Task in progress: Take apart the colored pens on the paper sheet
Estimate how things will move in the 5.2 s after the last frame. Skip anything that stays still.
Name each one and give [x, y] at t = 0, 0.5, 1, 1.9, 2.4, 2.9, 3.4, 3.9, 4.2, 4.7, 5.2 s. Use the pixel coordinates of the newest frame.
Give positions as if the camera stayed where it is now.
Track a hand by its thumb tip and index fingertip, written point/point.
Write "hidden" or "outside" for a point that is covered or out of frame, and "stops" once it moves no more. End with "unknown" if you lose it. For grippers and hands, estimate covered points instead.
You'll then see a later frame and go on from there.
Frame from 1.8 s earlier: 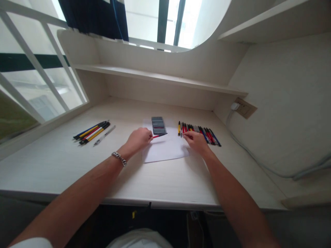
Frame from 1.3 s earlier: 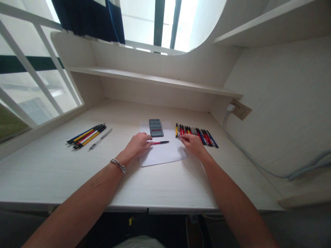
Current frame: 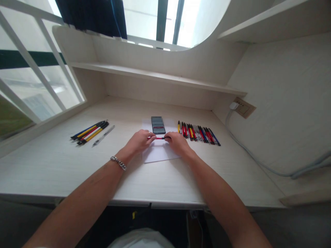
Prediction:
red pen barrel: [156, 138] [156, 138] [155, 139] [156, 139] [156, 138] [157, 138] [148, 136] [151, 137] stops
left hand: [156, 137]/[156, 139] [158, 140]/[158, 139] [158, 140]/[158, 141] [158, 140]/[161, 138] [158, 140]/[161, 137] [156, 141]/[162, 138] [146, 138]/[152, 137] [150, 139]/[155, 138] [148, 140]/[154, 138] [148, 140]/[154, 138] [151, 138]/[155, 136]
right hand: [166, 139]/[164, 139] [165, 135]/[165, 144] [164, 138]/[164, 143] [164, 138]/[165, 140] [164, 137]/[164, 138] [166, 139]/[165, 138] [171, 135]/[169, 133] [165, 135]/[163, 134] [166, 136]/[162, 137] [167, 137]/[164, 137] [169, 135]/[166, 137]

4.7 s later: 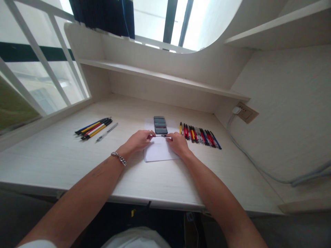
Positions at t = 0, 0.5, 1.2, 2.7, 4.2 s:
red pen barrel: [153, 136] [154, 135] [156, 136] [159, 138] [165, 145]
thin ink refill: [158, 136] [161, 136] [166, 140] stops
left hand: [150, 139]/[156, 138] [153, 138]/[157, 136] [158, 137]/[159, 137] [159, 139]/[161, 138] [153, 137]/[154, 138]
right hand: [168, 138]/[166, 137] [171, 136]/[167, 137] [166, 134]/[164, 137] [165, 137]/[164, 137] [174, 145]/[172, 143]

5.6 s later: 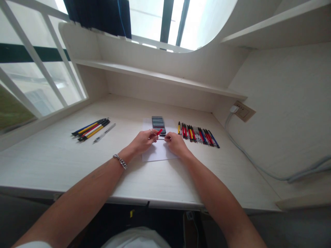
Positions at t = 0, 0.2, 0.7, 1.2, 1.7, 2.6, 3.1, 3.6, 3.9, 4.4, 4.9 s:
thin ink refill: [162, 139] [162, 139] [162, 139] [162, 139] [164, 140] [170, 131] [170, 132] [166, 135] [167, 130] [167, 130] [170, 131]
right hand: [167, 139]/[164, 140] [169, 133]/[167, 133] [166, 134]/[164, 133] [167, 133]/[165, 132] [171, 141]/[170, 141] [176, 133]/[173, 133] [179, 132]/[174, 132] [169, 136]/[166, 137] [172, 130]/[169, 132] [170, 137]/[168, 138] [177, 131]/[174, 132]

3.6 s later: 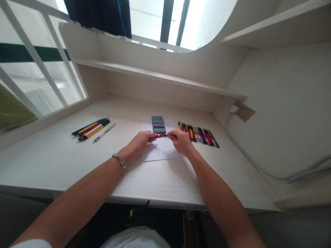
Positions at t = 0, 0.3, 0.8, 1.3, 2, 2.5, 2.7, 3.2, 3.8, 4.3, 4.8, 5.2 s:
black pen grip section: [164, 136] [164, 136] [164, 136] [164, 136] [164, 136] [164, 135] [172, 131] [174, 131] [174, 131] [168, 134] [166, 137] [168, 138]
right hand: [169, 135]/[166, 137] [172, 130]/[169, 132] [170, 137]/[168, 138] [177, 131]/[174, 131] [169, 135]/[166, 133] [168, 136]/[167, 136] [175, 133]/[172, 132] [179, 132]/[175, 131] [179, 132]/[175, 131] [173, 134]/[169, 134] [170, 136]/[167, 137] [169, 133]/[167, 137]

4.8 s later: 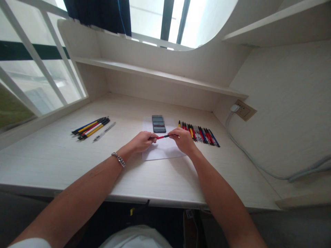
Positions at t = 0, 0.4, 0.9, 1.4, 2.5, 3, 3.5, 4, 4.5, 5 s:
red pen barrel: [159, 138] [159, 137] [159, 137] [159, 137] [159, 136] [160, 136] [190, 127] [193, 126] [191, 127] [178, 131]
black pen grip section: [167, 136] [168, 137] [167, 136] [167, 136] [166, 136] [174, 138] [183, 141] [183, 140] [183, 140] [168, 135]
left hand: [155, 140]/[159, 141] [157, 139]/[160, 138] [157, 139]/[160, 139] [157, 138]/[159, 139] [157, 138]/[159, 137] [163, 139]/[159, 132] [159, 136]/[157, 134] [157, 133]/[156, 135] [149, 134]/[153, 131] [147, 146]/[153, 135]
right hand: [170, 135]/[167, 136] [170, 132]/[168, 136] [169, 136]/[169, 138] [169, 136]/[168, 138] [168, 135]/[168, 140] [165, 140]/[159, 136] [196, 115]/[189, 129] [202, 114]/[192, 130] [197, 115]/[188, 127] [183, 119]/[174, 131]

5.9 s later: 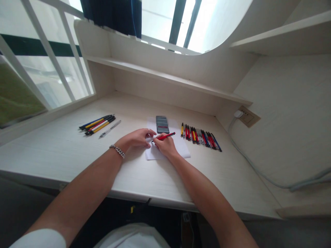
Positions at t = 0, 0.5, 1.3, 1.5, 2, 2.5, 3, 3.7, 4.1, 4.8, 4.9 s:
red pen barrel: [165, 136] [169, 136] [170, 136] [165, 135] [160, 138] [172, 132] [226, 144] [219, 143] hidden hidden hidden
black pen grip section: [156, 140] [157, 138] [160, 137] [156, 135] [153, 132] [168, 127] [222, 138] [214, 136] hidden hidden hidden
clear gray pen: [110, 129] [110, 129] [110, 129] [110, 129] [110, 129] [110, 129] [110, 129] [110, 129] [118, 127] [128, 124] [137, 125]
left hand: [150, 146]/[157, 137] [151, 146]/[157, 137] [156, 139]/[156, 140] [155, 138]/[155, 137] [154, 135]/[155, 132] [154, 139]/[154, 135] [155, 138]/[155, 136] [154, 138]/[155, 136] [131, 128]/[131, 128] [126, 129]/[124, 130] [136, 129]/[134, 129]
right hand: [155, 140]/[155, 141] [157, 136]/[158, 138] [177, 124]/[172, 130] [172, 128]/[170, 134] [165, 142]/[162, 142] [175, 135]/[174, 134] [225, 143]/[224, 142] [219, 144]/[218, 143] [203, 134]/[201, 133] [174, 143]/[172, 144] [174, 143]/[171, 143]

